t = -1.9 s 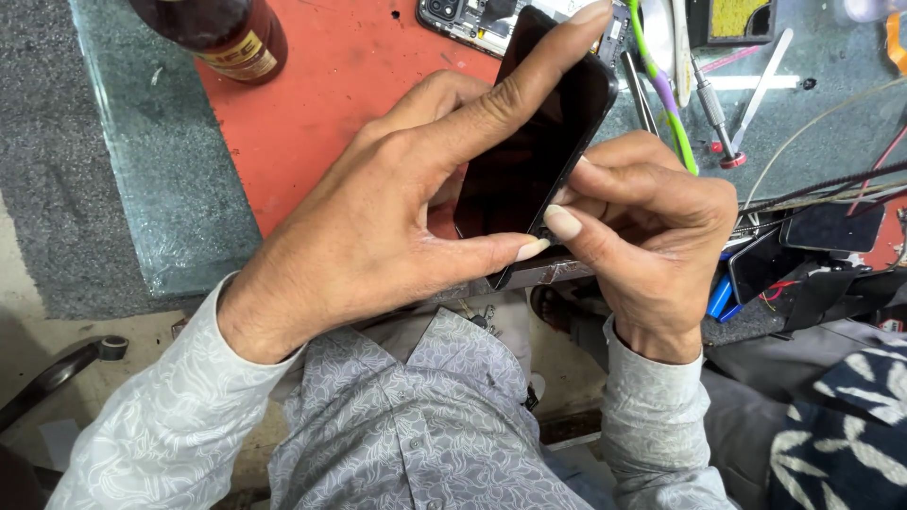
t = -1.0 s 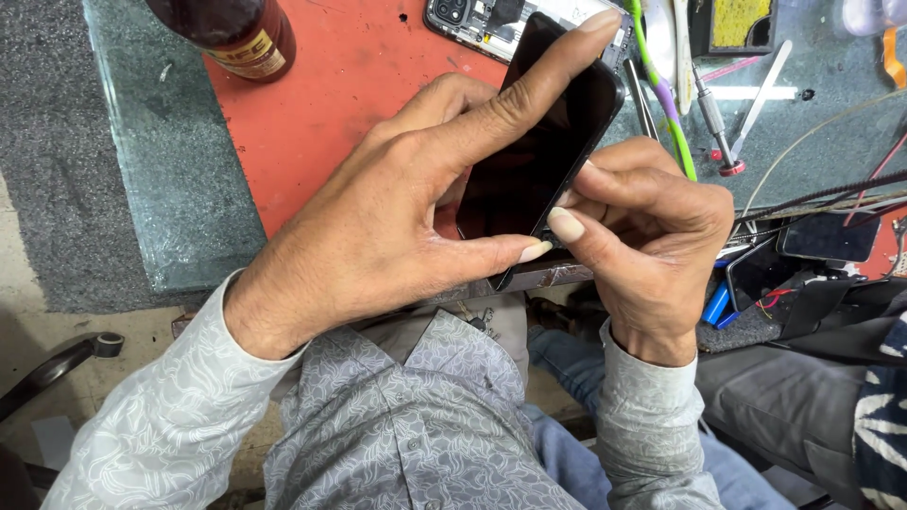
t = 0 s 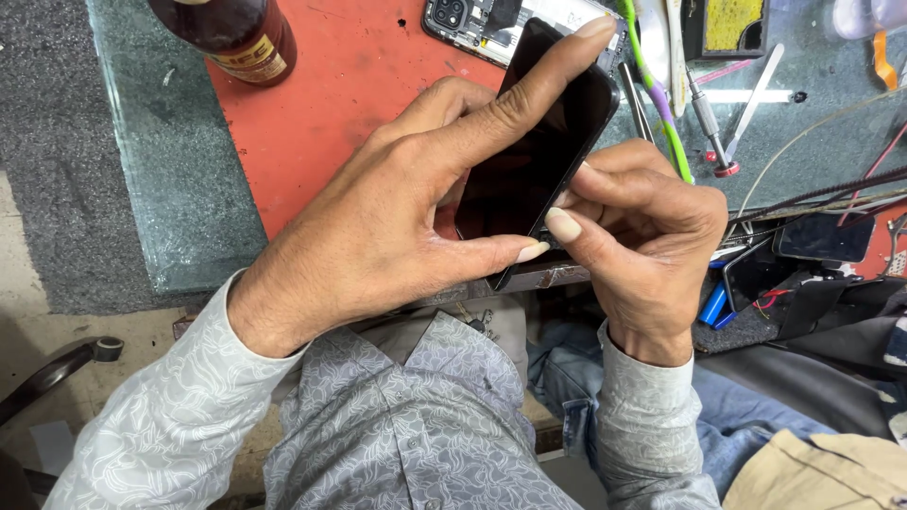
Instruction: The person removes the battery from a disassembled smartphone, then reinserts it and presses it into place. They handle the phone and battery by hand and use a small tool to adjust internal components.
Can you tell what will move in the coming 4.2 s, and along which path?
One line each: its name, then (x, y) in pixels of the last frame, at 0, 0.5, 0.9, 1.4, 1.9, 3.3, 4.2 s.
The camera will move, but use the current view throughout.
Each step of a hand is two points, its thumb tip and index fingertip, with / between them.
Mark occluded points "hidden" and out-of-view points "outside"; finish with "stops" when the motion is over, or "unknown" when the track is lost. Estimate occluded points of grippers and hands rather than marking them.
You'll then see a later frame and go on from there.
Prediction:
black smartphone with exposed green circuit board: (536, 154) (537, 155) (538, 153) (539, 153) (539, 154) (472, 138) (410, 203)
left hand: (521, 265)/(560, 86) (525, 263)/(566, 80) (528, 263)/(570, 72) (528, 257)/(575, 87) (525, 259)/(570, 89) (512, 216)/outside (324, 256)/(322, 120)
right hand: (555, 220)/(576, 184) (558, 220)/(579, 184) (558, 217)/(577, 181) (559, 220)/(581, 183) (558, 218)/(579, 182) (524, 225)/(544, 155) (497, 314)/(501, 208)

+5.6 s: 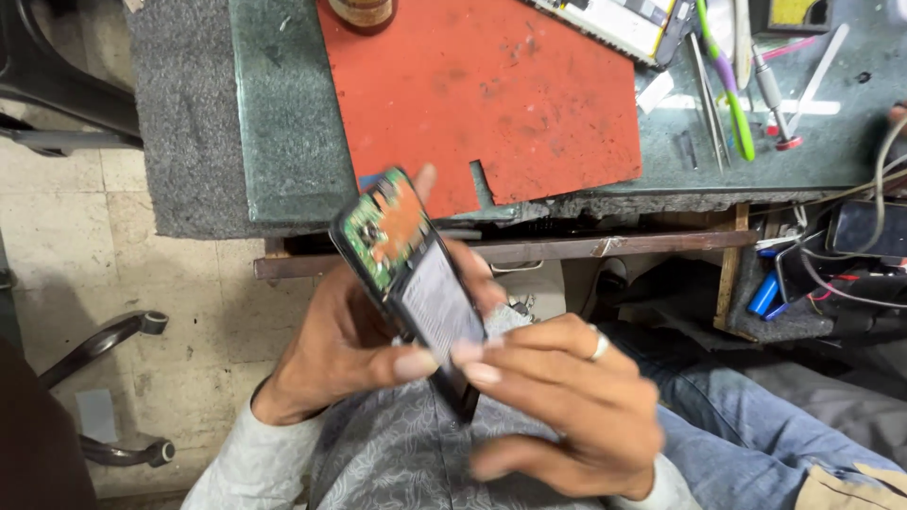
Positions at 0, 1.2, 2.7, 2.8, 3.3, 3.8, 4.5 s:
black smartphone with exposed green circuit board: (415, 288) (436, 414) (399, 356) (386, 344) (427, 385) (428, 397) (438, 401)
flat phone battery with white label: (441, 305) (442, 437) (412, 377) (398, 364) (437, 408) (438, 420) (447, 427)
left hand: (432, 357)/(433, 191) (401, 462)/(435, 294) (376, 399)/(366, 233) (358, 380)/(348, 221) (400, 443)/(410, 273) (391, 464)/(420, 305) (410, 480)/(436, 325)
right hand: (481, 427)/(491, 355) (492, 368)/(493, 351) (486, 376)/(498, 347) (469, 403)/(487, 368) (460, 399)/(477, 317) (457, 435)/(482, 319) (476, 357)/(462, 333)

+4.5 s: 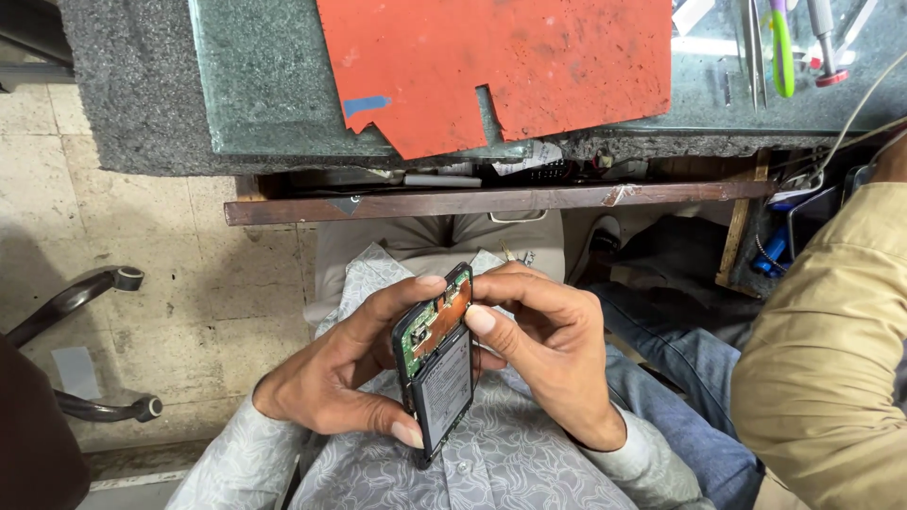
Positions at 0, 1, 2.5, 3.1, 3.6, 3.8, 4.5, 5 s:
black smartphone with exposed green circuit board: (437, 361) (456, 359) (461, 373) (496, 191) (522, 118) (514, 113) (515, 114) (522, 106)
flat phone battery with white label: (446, 388) (464, 384) (466, 397) (522, 205) (554, 112) (544, 107) (547, 106) (553, 97)
left hand: (406, 442)/(435, 283) (433, 443)/(450, 277) (427, 426)/(464, 271) (526, 297)/(413, 73) (481, 167)/(486, 106) (469, 163)/(471, 110) (462, 162)/(485, 128) (470, 149)/(487, 121)
right hand: (479, 316)/(464, 291) (486, 311)/(475, 282) (490, 315)/(498, 264) (548, 261)/(555, 213) (623, 136)/(595, 101) (618, 127)/(588, 102) (616, 138)/(588, 100) (554, 141)/(577, 113)

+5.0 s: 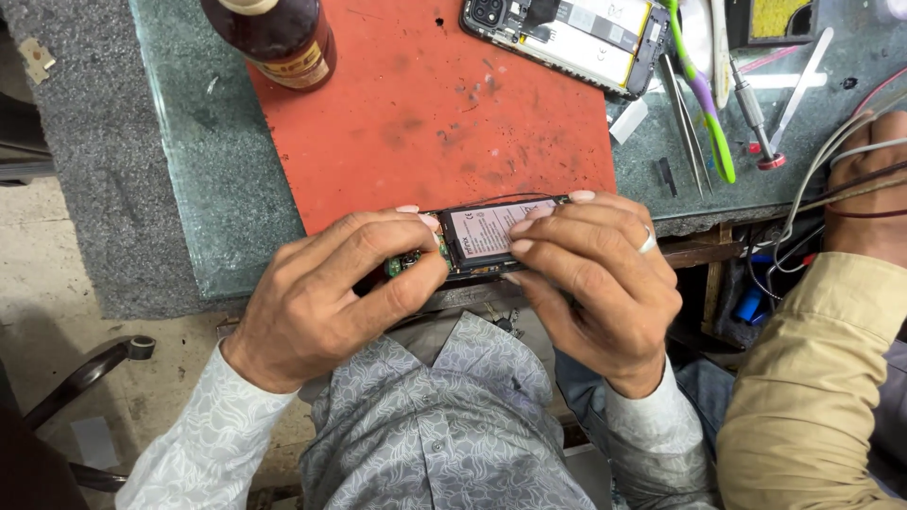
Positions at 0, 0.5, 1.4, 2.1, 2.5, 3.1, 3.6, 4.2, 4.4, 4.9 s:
black smartphone with exposed green circuit board: (475, 239) (467, 241) (456, 248) stops
flat phone battery with white label: (502, 231) (495, 231) (472, 233) hidden hidden hidden hidden hidden hidden hidden
left hand: (431, 277)/(443, 261) (419, 264)/(440, 255) (418, 241)/(428, 234) (430, 239)/(418, 232) stops
right hand: (508, 263)/(523, 249) (510, 266)/(507, 271) (515, 260)/(499, 249) (513, 246)/(508, 240) (519, 254)/(503, 240) stops

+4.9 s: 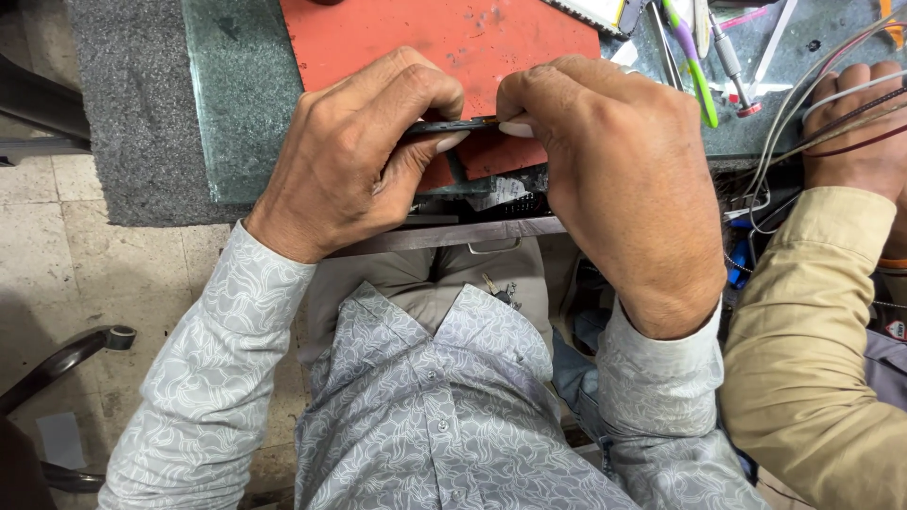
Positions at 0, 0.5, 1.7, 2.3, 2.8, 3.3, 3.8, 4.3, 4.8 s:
black smartphone with exposed green circuit board: (475, 125) (474, 123) (473, 125) (474, 124) (496, 142) (496, 147) (494, 154) (491, 153) (497, 97)
flat phone battery with white label: hidden hidden hidden hidden (516, 131) (516, 134) (514, 141) (511, 142) (522, 91)
left hand: (445, 133)/(435, 116) (445, 129)/(434, 116) (442, 130)/(431, 116) (447, 130)/(433, 116) (446, 164)/(447, 148) (437, 158)/(440, 124) (425, 155)/(434, 126) (422, 153)/(429, 127) (460, 155)/(448, 52)
right hand: (533, 114)/(512, 97) (535, 112)/(511, 98) (532, 116)/(510, 98) (535, 117)/(512, 100) (533, 163)/(517, 143) (529, 171)/(515, 161) (505, 182)/(527, 148) (520, 184)/(521, 138) (524, 120)/(510, 86)

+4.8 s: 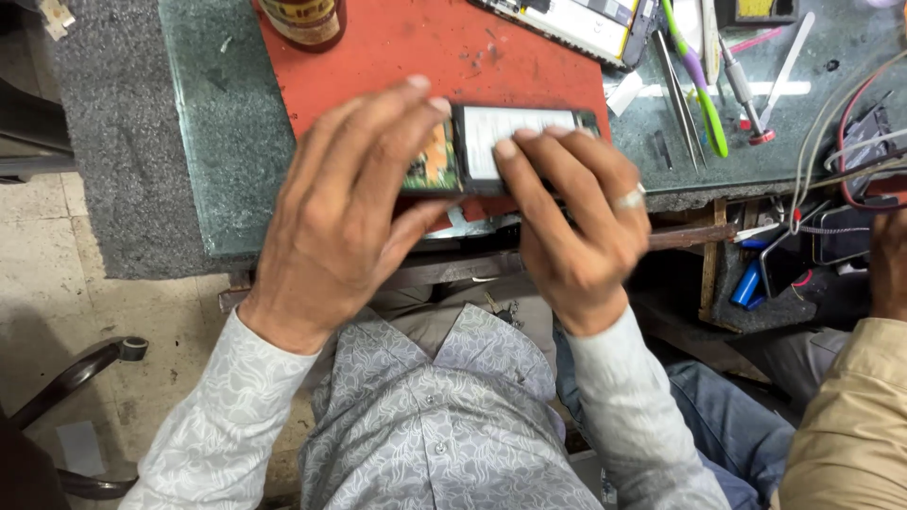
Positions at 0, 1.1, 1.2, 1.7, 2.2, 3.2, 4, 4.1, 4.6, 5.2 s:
black smartphone with exposed green circuit board: (489, 149) (487, 157) (486, 157) (464, 162) (476, 174) stops
flat phone battery with white label: (516, 143) (506, 158) (508, 156) (525, 119) (234, 195) (266, 214) (255, 211) (256, 211) (251, 218) (256, 218)
left hand: (452, 203)/(436, 108) (451, 210)/(423, 106) (450, 208)/(422, 106) (437, 214)/(396, 96) (204, 254)/(155, 205) (249, 193)/(209, 196) (247, 232)/(191, 164) (264, 270)/(189, 167) (264, 274)/(201, 193) (269, 274)/(208, 195)
right hand: (519, 169)/(502, 140) (510, 215)/(558, 112) (510, 216)/(568, 111) (551, 134)/(555, 120) (288, 227)/(265, 206) (260, 280)/(249, 203) (336, 199)/(319, 191) (328, 178)/(318, 175) (260, 170)/(259, 173) (256, 165)/(260, 164)

